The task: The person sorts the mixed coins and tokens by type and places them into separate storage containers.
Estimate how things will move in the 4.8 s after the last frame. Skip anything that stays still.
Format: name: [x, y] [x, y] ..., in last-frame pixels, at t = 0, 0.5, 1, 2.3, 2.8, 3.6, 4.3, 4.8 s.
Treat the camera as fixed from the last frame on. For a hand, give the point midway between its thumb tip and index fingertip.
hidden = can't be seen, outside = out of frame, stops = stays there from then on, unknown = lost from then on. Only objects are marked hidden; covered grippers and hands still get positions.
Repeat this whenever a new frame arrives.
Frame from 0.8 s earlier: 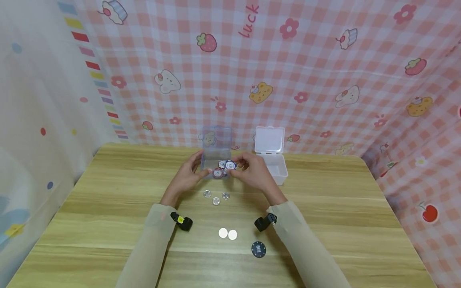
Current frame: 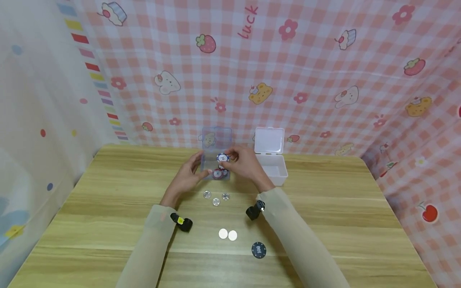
blue and white poker chip: [223, 158] [217, 155] [215, 165] stops
right hand: [222, 159] [217, 156] [216, 154] [223, 160] [228, 169] [240, 191] [251, 215] [255, 236]

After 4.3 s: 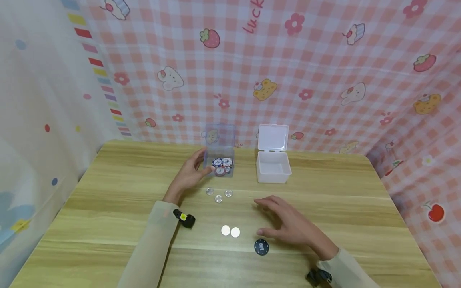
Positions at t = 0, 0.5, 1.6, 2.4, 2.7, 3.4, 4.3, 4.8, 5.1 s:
black poker chip: [261, 247] [261, 247] [256, 252] [257, 249] [256, 246] [257, 249] [255, 227] [250, 209] [249, 200]
right hand: [254, 213] [258, 234] [254, 247] [255, 246] [253, 244] [253, 246] [252, 225] [248, 208] [245, 199]

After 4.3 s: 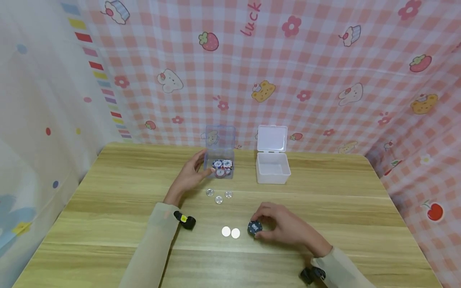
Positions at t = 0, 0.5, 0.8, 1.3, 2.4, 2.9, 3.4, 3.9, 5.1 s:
black poker chip: [255, 228] [250, 210] [249, 201] [242, 187] [225, 162] [218, 158] [212, 173] stops
right hand: [252, 225] [248, 208] [245, 200] [239, 187] [223, 162] [218, 158] [213, 159] [218, 156] [249, 156]

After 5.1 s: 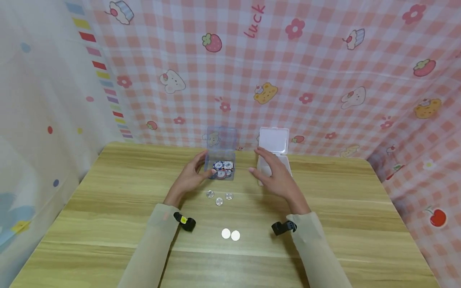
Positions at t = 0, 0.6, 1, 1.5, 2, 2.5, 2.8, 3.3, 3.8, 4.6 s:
left hand: [211, 160] [211, 159] [211, 160] [211, 160] [211, 159] [205, 158] [202, 164] [207, 183] [212, 190] [212, 193]
right hand: [251, 158] [276, 154] [281, 158] [281, 163] stops

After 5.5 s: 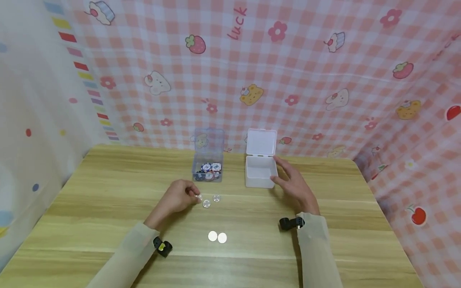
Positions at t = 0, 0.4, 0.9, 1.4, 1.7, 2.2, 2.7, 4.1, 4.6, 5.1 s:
silver coin: [199, 198] [197, 196] [200, 191] [212, 189] [219, 185] [233, 179] [242, 173] [253, 163] [252, 174] [252, 174]
left hand: [200, 196] [198, 194] [200, 188] [211, 185] [218, 182] [231, 176] [239, 170] [250, 161] [247, 157] [243, 160]

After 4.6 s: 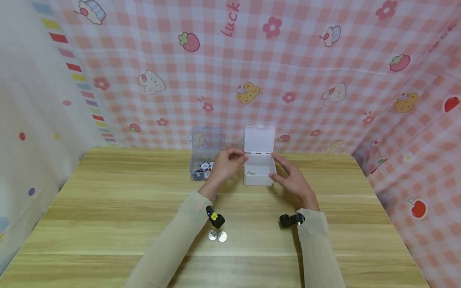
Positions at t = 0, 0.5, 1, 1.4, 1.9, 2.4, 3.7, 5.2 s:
left hand: [244, 155] [241, 158] [240, 165] [228, 171] [214, 179] [209, 188] [206, 199] [206, 200]

